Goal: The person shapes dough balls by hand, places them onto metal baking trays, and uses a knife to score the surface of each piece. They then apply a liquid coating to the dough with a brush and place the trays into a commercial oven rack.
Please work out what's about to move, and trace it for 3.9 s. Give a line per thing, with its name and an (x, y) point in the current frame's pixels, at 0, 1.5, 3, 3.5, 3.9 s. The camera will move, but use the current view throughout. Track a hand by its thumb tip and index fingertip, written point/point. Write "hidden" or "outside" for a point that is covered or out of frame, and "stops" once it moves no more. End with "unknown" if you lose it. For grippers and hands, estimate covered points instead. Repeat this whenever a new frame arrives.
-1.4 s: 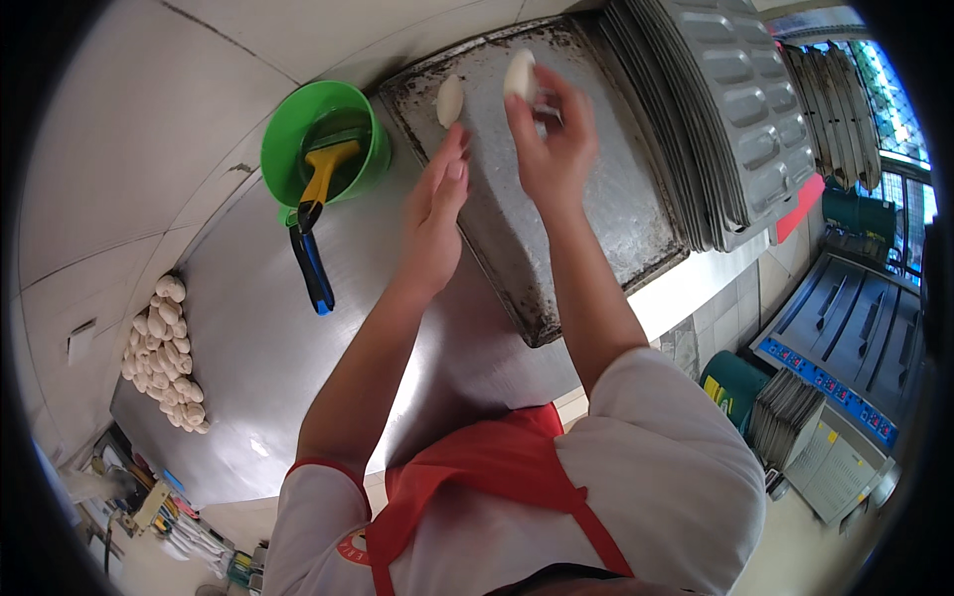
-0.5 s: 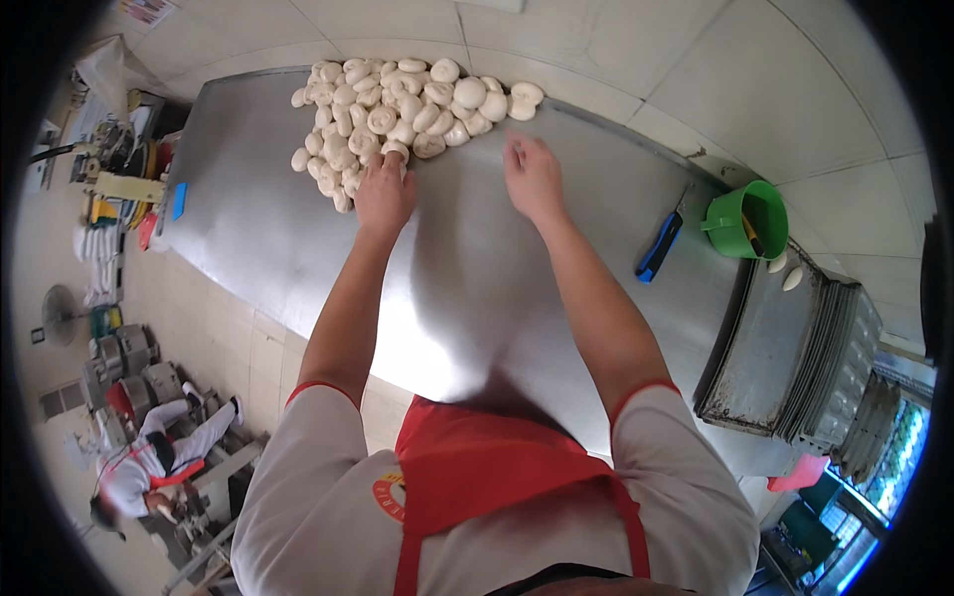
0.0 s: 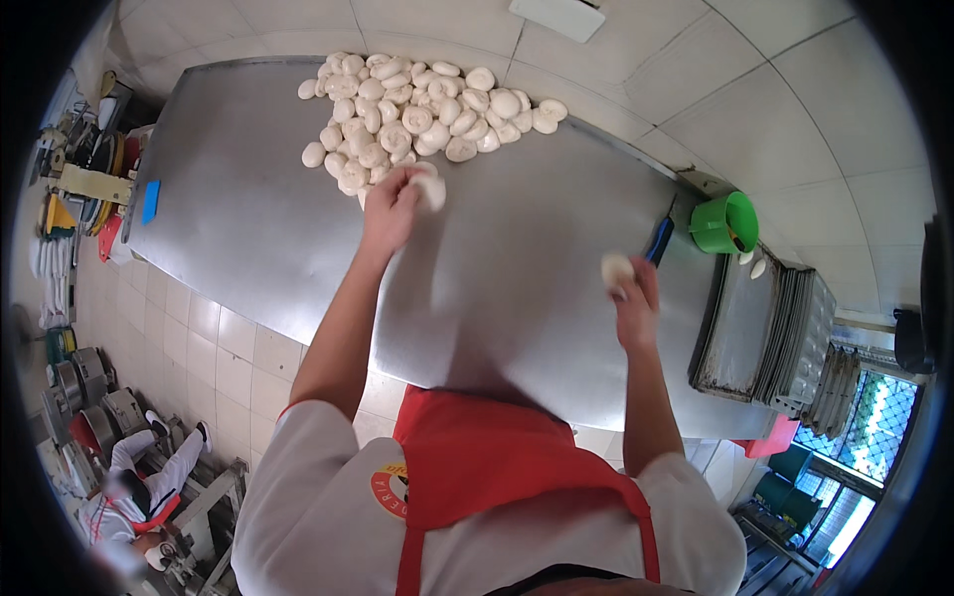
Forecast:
white dough piece: (426, 188) hidden hidden hidden (553, 307)
white dough piece: (616, 271) hidden hidden hidden (600, 318)
left hand: (417, 188)/(424, 177) (534, 318)/(547, 303) (547, 306)/(562, 282) (571, 289)/(586, 263) (553, 317)/(569, 293)
right hand: (624, 278)/(631, 262) (612, 342)/(614, 338) (601, 346)/(614, 331) (607, 315)/(616, 302) (608, 334)/(612, 314)

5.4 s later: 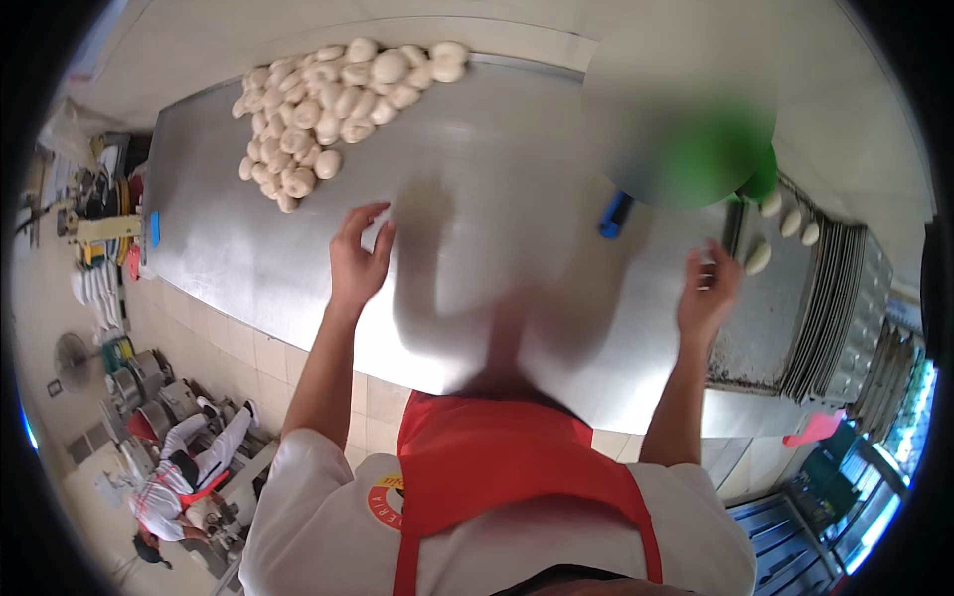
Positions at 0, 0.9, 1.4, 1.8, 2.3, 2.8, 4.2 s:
white dough piece: hidden (425, 332) hidden hidden hidden hidden (734, 303)
left hand: (390, 222)/(386, 204) (421, 329)/(432, 319) (464, 329)/(476, 308) (466, 313)/(480, 293) (471, 302)/(485, 275) (491, 268)/(504, 239) (737, 291)/(731, 280)
right hand: (689, 249)/(708, 239) (561, 371)/(569, 369) (573, 358)/(583, 350) (580, 349)/(589, 344) (577, 356)/(586, 349) (571, 320)/(585, 302) (774, 268)/(791, 270)

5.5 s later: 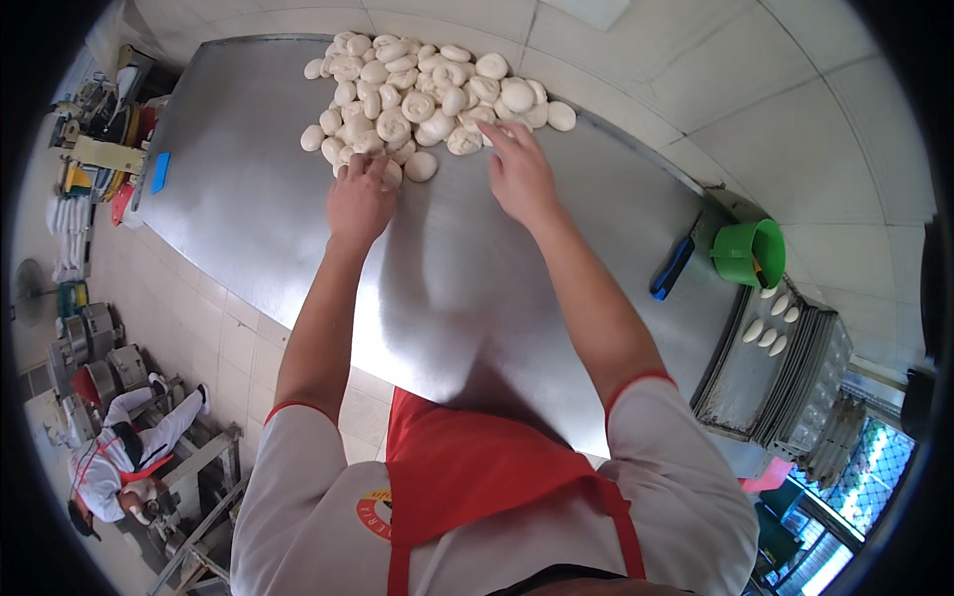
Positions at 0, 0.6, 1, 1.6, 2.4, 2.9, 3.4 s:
left hand: (388, 186)/(383, 159) (482, 382)/(468, 353) (485, 328)/(497, 307) (502, 336)/(515, 320) (531, 310)/(551, 291) (539, 315)/(560, 292) (563, 298)/(579, 277)
right hand: (492, 154)/(482, 129) (592, 387)/(601, 376) (597, 367)/(607, 360) (583, 381)/(589, 380) (581, 368)/(590, 363) (582, 366)/(600, 353) (588, 337)/(601, 326)

